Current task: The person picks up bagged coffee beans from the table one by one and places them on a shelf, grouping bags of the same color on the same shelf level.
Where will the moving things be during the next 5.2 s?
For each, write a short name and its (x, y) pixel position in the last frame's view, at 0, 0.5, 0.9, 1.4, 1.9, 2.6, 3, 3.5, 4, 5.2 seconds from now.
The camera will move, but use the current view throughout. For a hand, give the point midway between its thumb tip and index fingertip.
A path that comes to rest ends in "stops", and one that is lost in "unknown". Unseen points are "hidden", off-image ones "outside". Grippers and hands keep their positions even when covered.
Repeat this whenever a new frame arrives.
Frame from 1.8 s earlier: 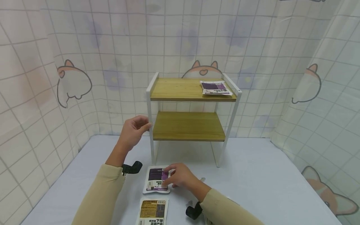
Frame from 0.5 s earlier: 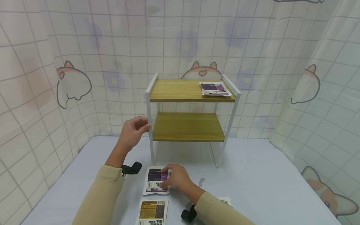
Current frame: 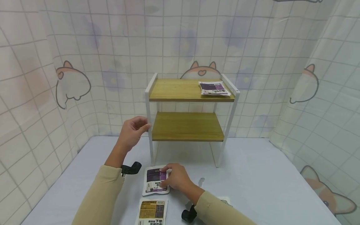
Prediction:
purple and white coffee bag: (157, 180) (156, 181) (157, 180) (158, 180) (158, 180) (158, 179) (158, 178) (159, 179) (161, 179) (163, 173)
right hand: (161, 176) (161, 177) (162, 176) (162, 176) (163, 176) (163, 175) (163, 175) (164, 175) (165, 176) (168, 172)

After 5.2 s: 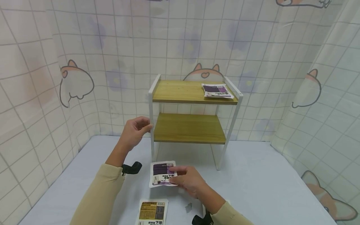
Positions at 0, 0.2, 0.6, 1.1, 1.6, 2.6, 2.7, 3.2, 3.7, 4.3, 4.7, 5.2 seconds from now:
purple and white coffee bag: (164, 174) (165, 172) (168, 169) (169, 167) (169, 163) (171, 156) (171, 155) (172, 149) (174, 143) (172, 135) (172, 128) (171, 119)
right hand: (169, 173) (170, 171) (173, 169) (175, 166) (175, 163) (176, 156) (177, 155) (178, 150) (179, 144) (179, 136) (178, 129) (178, 120)

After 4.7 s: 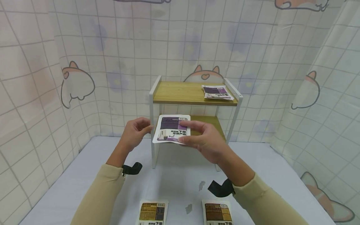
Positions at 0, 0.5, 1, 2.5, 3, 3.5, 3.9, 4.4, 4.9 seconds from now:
purple and white coffee bag: (173, 129) (172, 120) (172, 113) (173, 102) (174, 102) (173, 101) (173, 99) stops
right hand: (179, 129) (179, 121) (179, 114) (179, 103) stops

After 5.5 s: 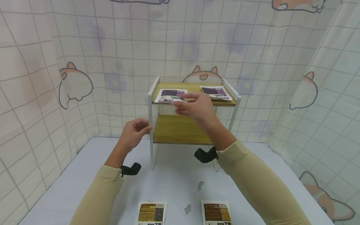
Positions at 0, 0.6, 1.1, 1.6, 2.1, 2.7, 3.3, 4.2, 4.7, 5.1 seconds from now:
right hand: (176, 99) (175, 98) (175, 98) (174, 98) (174, 98) (176, 98) (178, 112) (187, 140) (196, 157) (203, 165)

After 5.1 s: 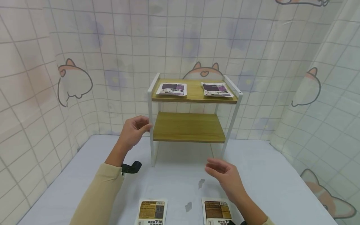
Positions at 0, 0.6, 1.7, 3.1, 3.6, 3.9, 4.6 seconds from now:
right hand: (204, 163) (212, 179) (221, 199) (217, 208) stops

